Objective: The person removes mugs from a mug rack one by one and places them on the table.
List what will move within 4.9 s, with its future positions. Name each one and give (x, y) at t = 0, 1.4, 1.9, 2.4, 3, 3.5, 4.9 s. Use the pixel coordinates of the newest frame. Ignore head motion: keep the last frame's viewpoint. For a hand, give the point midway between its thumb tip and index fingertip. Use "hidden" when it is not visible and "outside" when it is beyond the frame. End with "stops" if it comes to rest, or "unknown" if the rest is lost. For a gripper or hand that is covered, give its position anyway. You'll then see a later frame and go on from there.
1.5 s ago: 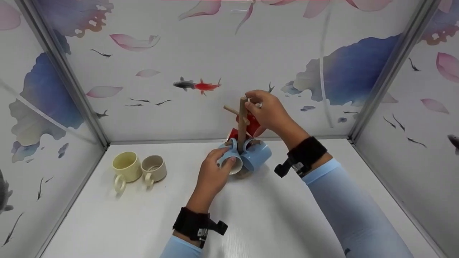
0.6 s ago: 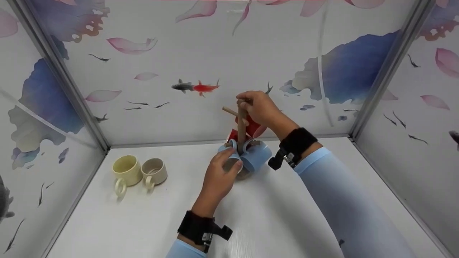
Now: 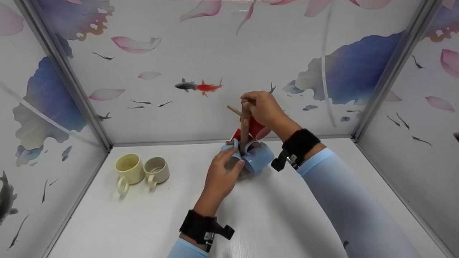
red mug with white interior: (257, 128) (260, 133) (257, 137) (247, 140) stops
red mug with white interior: (237, 135) (262, 150) (262, 155) (259, 159) (259, 159) (259, 160) (265, 160)
light blue mug: (229, 155) (225, 147) (230, 142) hidden hidden hidden hidden
light blue mug: (258, 158) (247, 164) (242, 164) (229, 156) stops
right hand: (246, 103) (243, 105) (244, 104) (242, 108) (244, 107) (243, 107) (258, 134)

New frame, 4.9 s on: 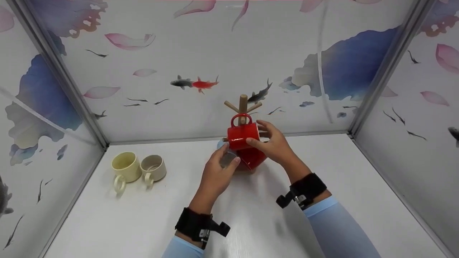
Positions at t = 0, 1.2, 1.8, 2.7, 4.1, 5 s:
red mug with white interior: (243, 136) (246, 138) (251, 146) (249, 161) (239, 166) (181, 152)
left hand: (237, 152) (240, 151) (233, 147) (234, 152) (228, 168) (177, 159)
right hand: (254, 131) (257, 134) (262, 141) (250, 156) (246, 161) (228, 169)

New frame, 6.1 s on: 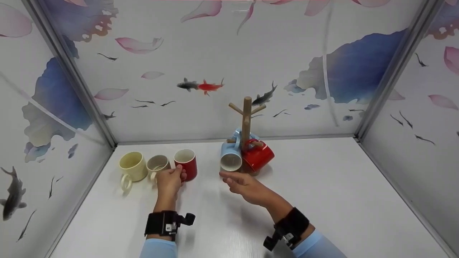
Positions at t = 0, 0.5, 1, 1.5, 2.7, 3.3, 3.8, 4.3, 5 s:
left hand: (187, 169) (188, 172) (184, 169) (189, 158) (229, 160) (244, 166) (247, 168) (252, 171) (253, 171)
right hand: (226, 178) (226, 179) (226, 178) (232, 173) (257, 142) (265, 108) (252, 98) (245, 101) (245, 105)

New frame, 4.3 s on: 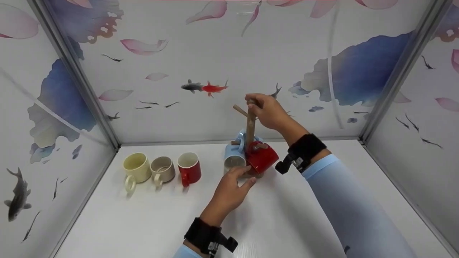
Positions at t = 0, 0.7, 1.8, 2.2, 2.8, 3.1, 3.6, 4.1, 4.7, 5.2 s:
red mug with white interior: (263, 158) (261, 159) (246, 165) stops
light blue mug: (256, 140) (255, 140) (264, 150) stops
light blue mug: (235, 158) (234, 158) (230, 148) stops
left hand: (257, 173) (257, 173) (249, 173) (250, 176) (248, 177) (247, 178) (246, 174) (245, 170) stops
right hand: (250, 103) (250, 107) (248, 109) (249, 108) (263, 105) (278, 113) (280, 141) (270, 156) (262, 164) (260, 162)

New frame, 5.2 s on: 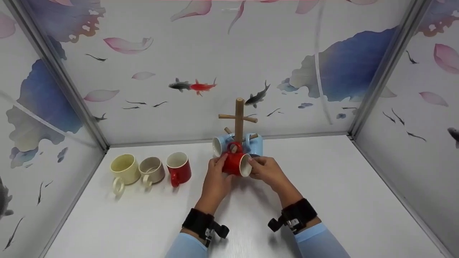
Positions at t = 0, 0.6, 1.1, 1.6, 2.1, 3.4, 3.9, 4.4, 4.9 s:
red mug with white interior: (237, 164) (237, 166) (236, 168) (236, 164) (236, 163) (247, 177) (260, 164) (293, 144) (320, 147)
left hand: (234, 166) (235, 167) (236, 168) (236, 167) (243, 168) (250, 179) (251, 166) (262, 172) (285, 191)
right hand: (250, 160) (251, 161) (249, 161) (247, 159) (257, 155) (266, 172) (284, 163) (312, 148) (333, 152)

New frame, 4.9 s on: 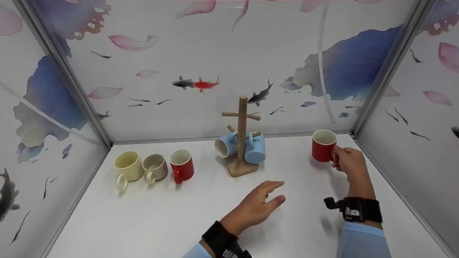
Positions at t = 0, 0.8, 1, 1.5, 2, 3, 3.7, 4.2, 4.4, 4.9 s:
red mug with white interior: (323, 145) (341, 153) stops
left hand: (287, 188) (295, 196) (295, 196) (294, 195) (290, 192) (269, 168) (257, 159) (250, 156) (249, 157) (246, 157)
right hand: (336, 151) (353, 159) (353, 159) (357, 161) (368, 153) (299, 125) (257, 99) (244, 100) (243, 101) (241, 104)

